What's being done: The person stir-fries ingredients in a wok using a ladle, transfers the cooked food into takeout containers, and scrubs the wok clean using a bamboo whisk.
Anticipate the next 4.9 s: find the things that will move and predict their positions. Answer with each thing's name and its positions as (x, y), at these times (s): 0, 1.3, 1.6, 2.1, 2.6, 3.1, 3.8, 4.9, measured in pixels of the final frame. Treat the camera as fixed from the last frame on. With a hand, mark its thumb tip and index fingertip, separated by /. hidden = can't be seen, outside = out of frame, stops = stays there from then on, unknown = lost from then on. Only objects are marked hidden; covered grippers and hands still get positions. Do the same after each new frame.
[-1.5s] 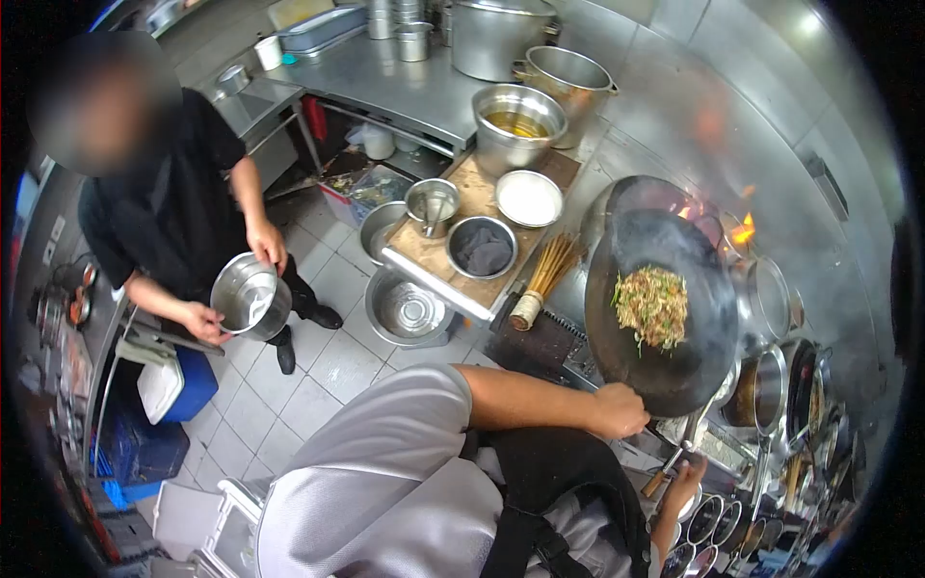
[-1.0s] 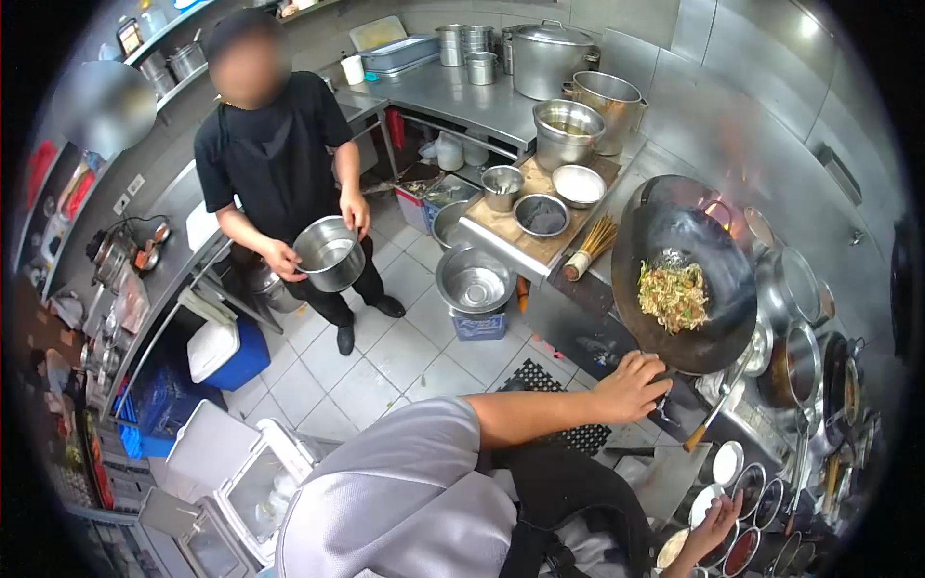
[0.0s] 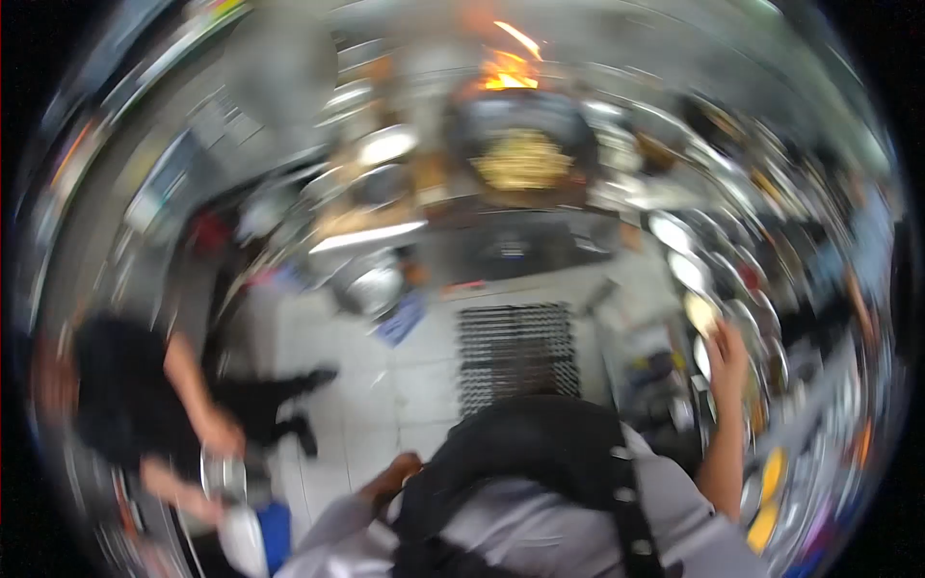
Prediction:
dark sauce bottle: hidden (804, 402) (785, 360) (689, 230) (665, 218) (690, 251) (846, 357) hidden
left hand: (428, 453)/(426, 448) (547, 393)/(538, 388) (495, 425)/(488, 417) (462, 456)/(455, 451) (453, 465)/(447, 462) (475, 417)/(465, 412) (565, 360)/(557, 356) (576, 184)/(564, 187)
right hand: (710, 339)/(714, 324) (800, 403)/(806, 394) (848, 357)/(857, 342) (689, 246)/(693, 207) (664, 236)/(664, 203) (690, 262)/(692, 235) (843, 351)/(854, 345) (674, 263)/(676, 250)

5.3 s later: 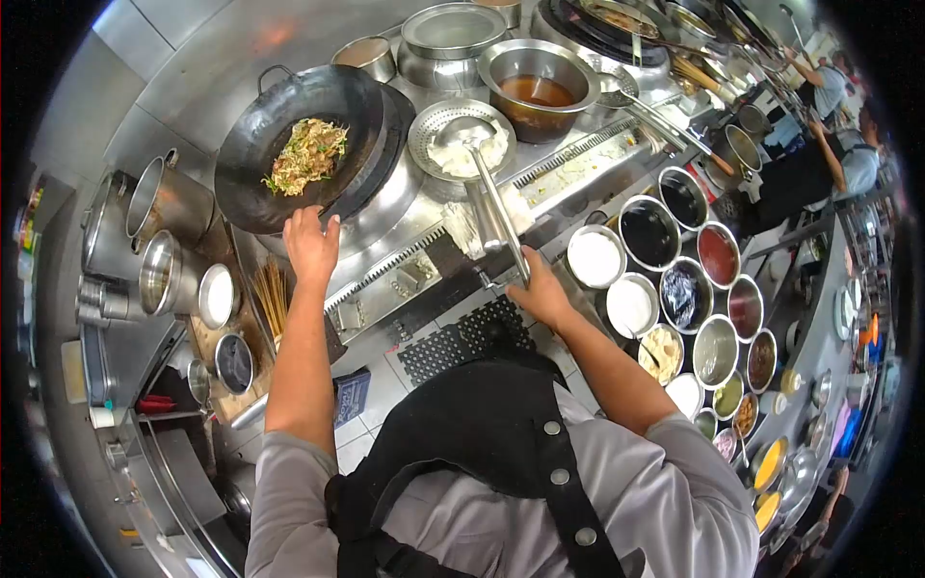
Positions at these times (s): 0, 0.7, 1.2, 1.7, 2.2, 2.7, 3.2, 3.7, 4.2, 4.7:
black wok: (301, 149) (311, 154) (311, 154) (311, 154) (311, 154) (311, 154) (311, 154) (311, 154) (310, 150) (313, 166)
long metal ladle with wooden handle: (491, 195) (562, 130) (565, 110) (508, 128) (398, 116) (497, 177) (481, 186) (501, 180) (494, 189) (496, 188)
perforated metal strainer: (461, 142) (465, 138) (306, 92) (285, 119) (251, 96) (461, 138) stops
dark grey cloth: (234, 363) (234, 363) (234, 363) (234, 363) (234, 363) (234, 363) (233, 349) (230, 343) (309, 224) (306, 241)
left hand: (334, 222)/(321, 211) (470, 192)/(475, 194) (275, 246)/(286, 211) (238, 232)/(225, 201) (283, 216)/(268, 199) (469, 205)/(474, 209) (239, 356)/(213, 349) (215, 342)/(218, 318) (286, 212)/(309, 207) (305, 224)/(311, 223)
right hand: (514, 286)/(526, 254) (588, 243)/(574, 227) (570, 229)/(564, 204) (510, 256)/(509, 233) (435, 225)/(426, 196) (519, 267)/(530, 239) (505, 271)/(509, 254) (522, 283)/(532, 261) (511, 279)/(522, 265) (517, 283)/(530, 271)

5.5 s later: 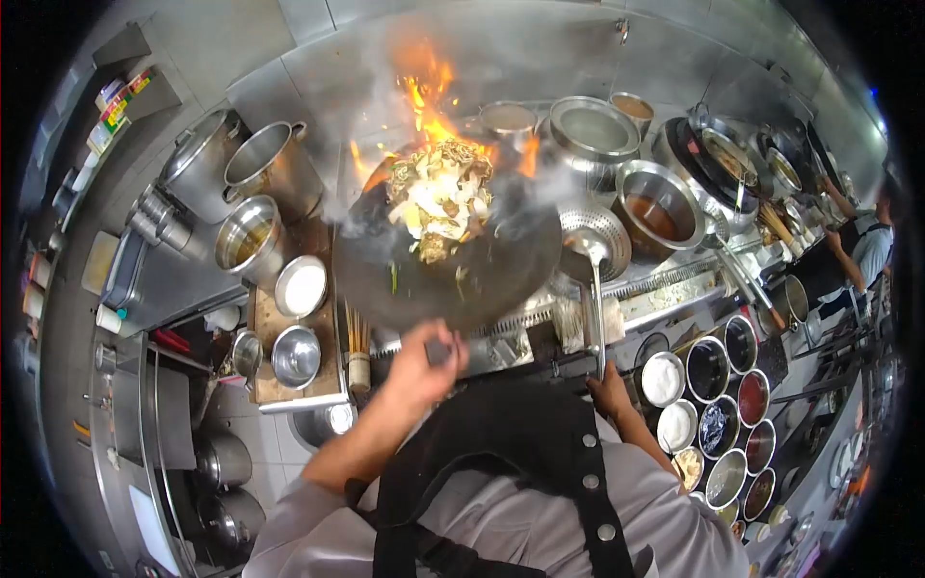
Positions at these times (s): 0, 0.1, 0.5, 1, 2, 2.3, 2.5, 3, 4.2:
black wok: (445, 243) (445, 220) (446, 227) (448, 221) (447, 210) (451, 235) (451, 203) (444, 200) (445, 198)
long metal ladle with wooden handle: (597, 296) (597, 300) (597, 298) (597, 295) (597, 297) (596, 296) (605, 295) (724, 368) (687, 322)
dark grey cloth: (438, 351) (430, 296) (434, 318) (431, 301) (435, 281) (434, 349) (431, 273) (423, 270) (437, 272)
left hand: (439, 328)/(438, 330) (438, 277)/(439, 282) (439, 299)/(438, 306) (437, 283)/(436, 290) (440, 264)/(439, 270) (441, 326)/(440, 327) (437, 262)/(440, 267) (428, 254)/(432, 252) (439, 253)/(439, 256)
right hand: (590, 381)/(605, 371) (589, 380)/(604, 373) (587, 382)/(601, 374) (587, 381)/(600, 373) (587, 380)/(602, 373) (592, 377)/(600, 366) (593, 378)/(603, 371) (672, 441)/(678, 437) (682, 464)/(668, 429)

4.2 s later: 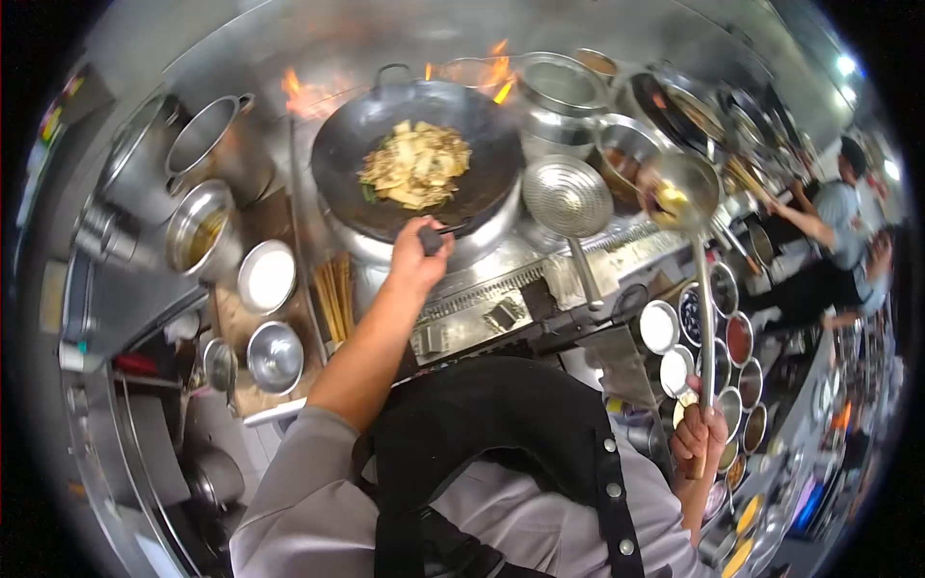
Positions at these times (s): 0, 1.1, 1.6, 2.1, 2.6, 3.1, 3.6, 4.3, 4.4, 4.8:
black wok: (418, 159) (425, 155) (442, 159) (445, 164) (448, 164) (453, 160) (436, 154) (427, 155) (434, 153) (453, 163)
long metal ladle with wooden handle: (701, 275) (453, 166) (534, 230) (536, 223) (543, 233) (546, 229) (497, 214) (505, 146) (474, 171) (528, 218)
right hand: (712, 408)/(693, 377) (501, 213)/(490, 197) (609, 299)/(586, 271) (612, 298)/(591, 267) (604, 305)/(583, 270) (602, 297)/(581, 263) (550, 317)/(552, 281) (511, 195)/(514, 182) (487, 194)/(488, 183) (593, 294)/(574, 253)

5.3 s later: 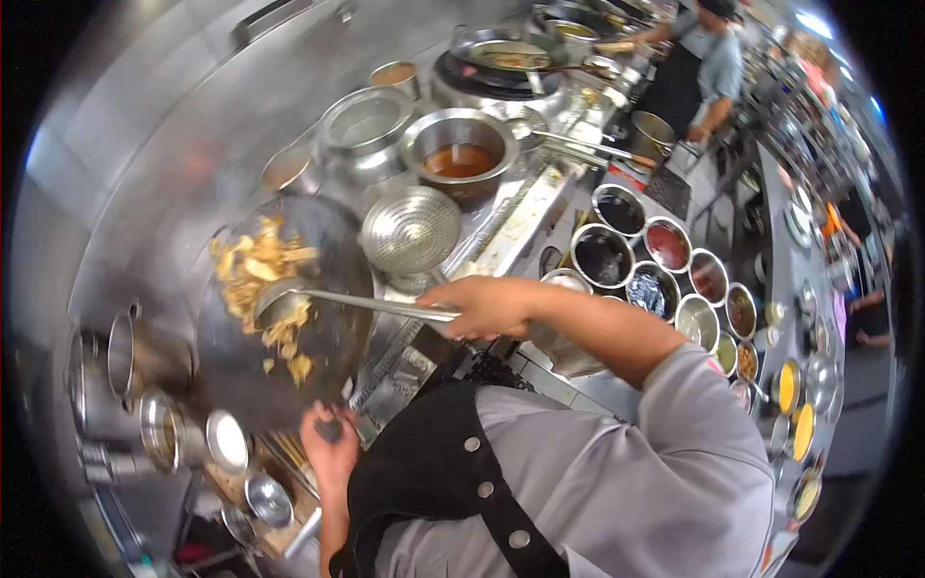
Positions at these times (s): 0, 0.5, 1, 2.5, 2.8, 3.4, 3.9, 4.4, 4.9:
black wok: (282, 311) (271, 332) (264, 332) (258, 311) (263, 307) (263, 315) (266, 325) (252, 300) (251, 300)
long metal ladle with wooden handle: (354, 301) (325, 316) (312, 316) (310, 307) (327, 289) (307, 297) (306, 294) (291, 287) (283, 313)
dark grey cloth: (328, 428) (340, 433) (333, 429) (304, 374) (328, 380) (334, 401) (336, 413) (300, 360) (301, 362)
left hand: (319, 407)/(318, 411) (328, 412)/(327, 419) (317, 406)/(319, 415) (292, 356)/(295, 358) (315, 364)/(315, 371) (320, 383)/(322, 390) (321, 393)/(324, 398) (288, 345)/(289, 347) (286, 346)/(289, 350)
right hand: (451, 334)/(420, 304) (431, 339)/(406, 310) (417, 341)/(392, 307) (429, 333)/(389, 302) (418, 321)/(394, 292) (395, 326)/(372, 297) (399, 332)/(376, 300) (335, 316)/(333, 296) (374, 331)/(350, 306)

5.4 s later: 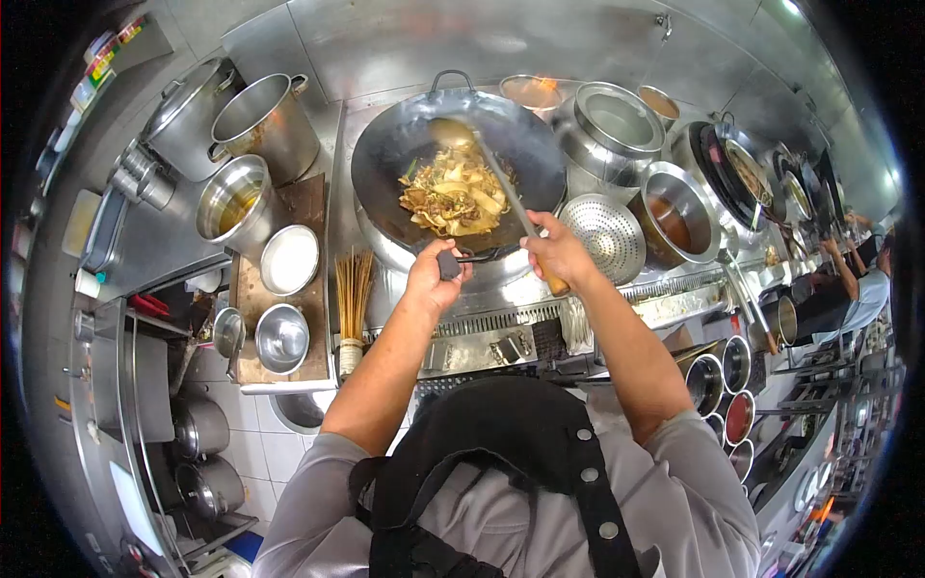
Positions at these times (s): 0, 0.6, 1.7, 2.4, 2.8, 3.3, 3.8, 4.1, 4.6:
black wok: (458, 173) (468, 188) (467, 186) (463, 221) (456, 178) (454, 174) (444, 186) (462, 182) (465, 216)
long metal ladle with wooden handle: (499, 181) (548, 264) (530, 246) (548, 202) (553, 207) (543, 182) (521, 239) (536, 250) (546, 259)
dark grey cloth: (448, 264) (463, 270) (454, 272) (444, 358) (452, 262) (453, 261) (463, 262) (466, 276) (452, 333)
left hand: (451, 242)/(445, 246) (466, 250)/(463, 252) (455, 249)/(454, 254) (450, 323)/(448, 332) (453, 239)/(451, 244) (450, 238)/(449, 242) (461, 245)/(459, 249) (469, 260)/(465, 266) (455, 308)/(449, 315)
right hand: (523, 244)/(526, 217) (618, 357)/(610, 316) (599, 328)/(589, 286) (590, 325)/(598, 281) (569, 314)/(579, 282) (553, 245)/(559, 225) (611, 333)/(596, 296) (605, 339)/(598, 303) (612, 341)/(600, 293)

